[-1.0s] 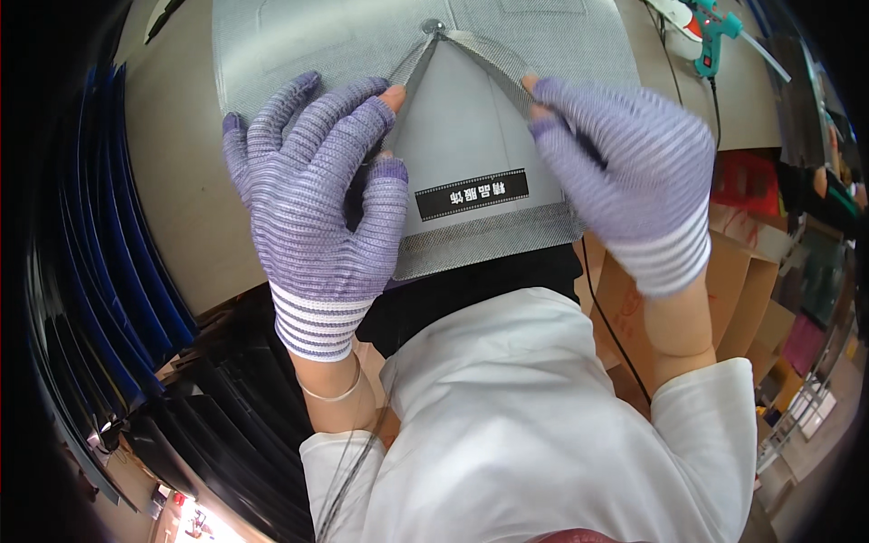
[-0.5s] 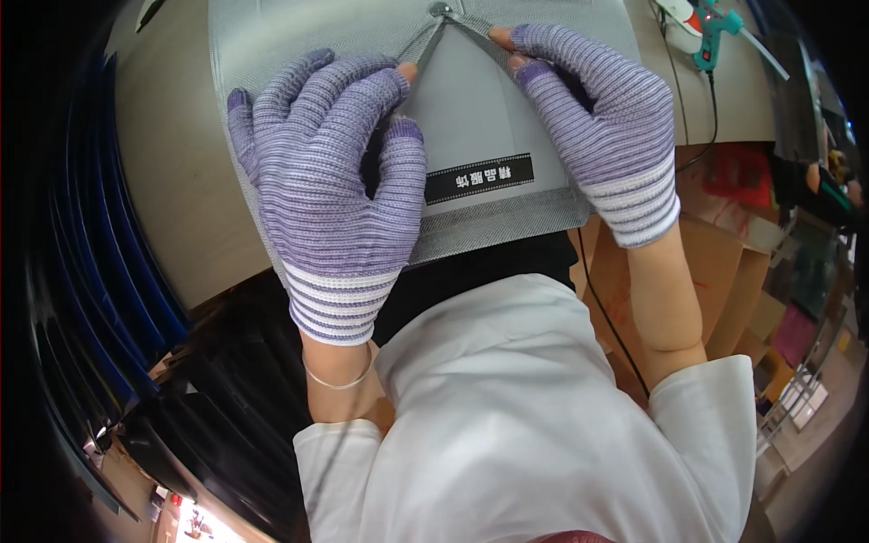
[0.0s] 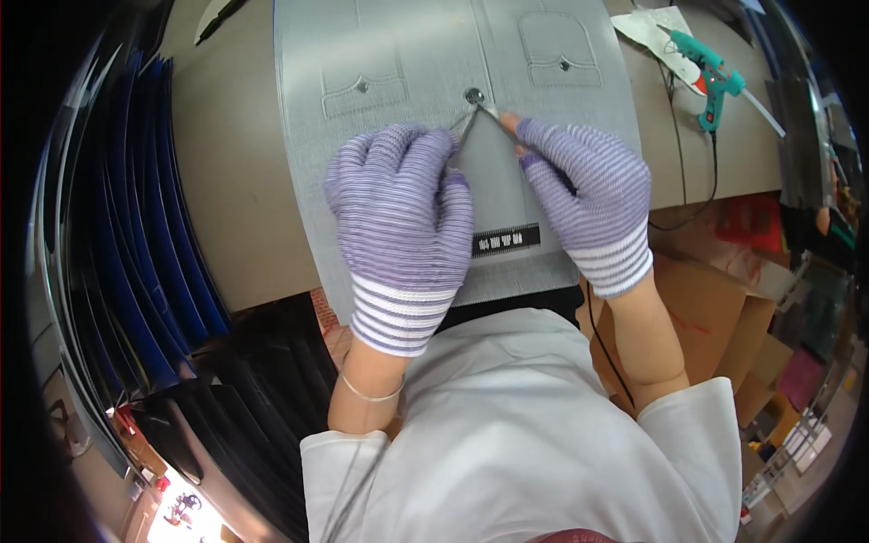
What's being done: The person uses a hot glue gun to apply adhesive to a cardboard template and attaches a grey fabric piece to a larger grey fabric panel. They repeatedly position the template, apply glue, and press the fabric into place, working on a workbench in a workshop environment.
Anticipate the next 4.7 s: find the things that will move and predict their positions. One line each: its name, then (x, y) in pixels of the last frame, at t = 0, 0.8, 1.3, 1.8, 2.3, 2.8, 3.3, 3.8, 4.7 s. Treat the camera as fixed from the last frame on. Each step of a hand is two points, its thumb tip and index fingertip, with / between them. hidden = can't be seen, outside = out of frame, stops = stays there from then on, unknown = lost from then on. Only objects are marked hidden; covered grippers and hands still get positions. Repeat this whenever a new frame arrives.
grey shirt-shaped panel with collar: (462, 88) (470, 73) (502, 74) hidden (52, 276) stops
curved brown cardboard collar strip: hidden hidden hidden hidden hidden outside outside outside (425, 94)
left hand: (436, 175)/(446, 139) (460, 173)/(466, 125) (436, 215)/(400, 170) outside/(165, 507) (247, 365)/(225, 292) (293, 268)/(288, 222) (297, 261)/(299, 226) (300, 255)/(304, 226) (363, 303)/(328, 258)
right hand: (523, 161)/(516, 124) (515, 150)/(506, 120) (675, 143)/(675, 119) unknown

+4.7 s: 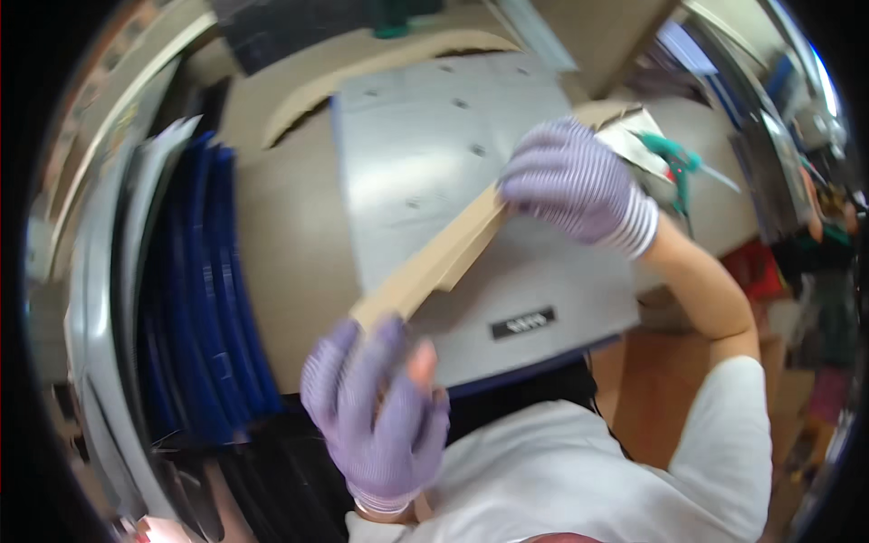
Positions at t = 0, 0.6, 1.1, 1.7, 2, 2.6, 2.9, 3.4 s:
curved brown cardboard collar strip: (478, 224) (567, 241) (554, 248) (552, 255) (551, 254) (548, 251) stops
teal hot glue gun: (675, 159) (663, 146) (614, 321) (629, 308) (616, 312) (639, 305) (636, 319) (656, 295)
left hand: (430, 380)/(412, 341) (448, 324)/(455, 307) (450, 324)/(457, 302) (457, 324)/(462, 308) (457, 326)/(462, 306) (447, 326)/(452, 303) stops
right hand: (523, 203)/(511, 194) (656, 163)/(660, 154) (581, 341)/(610, 328) (600, 331)/(624, 321) (588, 327)/(618, 311) (611, 317)/(634, 305) (596, 339)/(623, 321) (623, 303)/(649, 311)

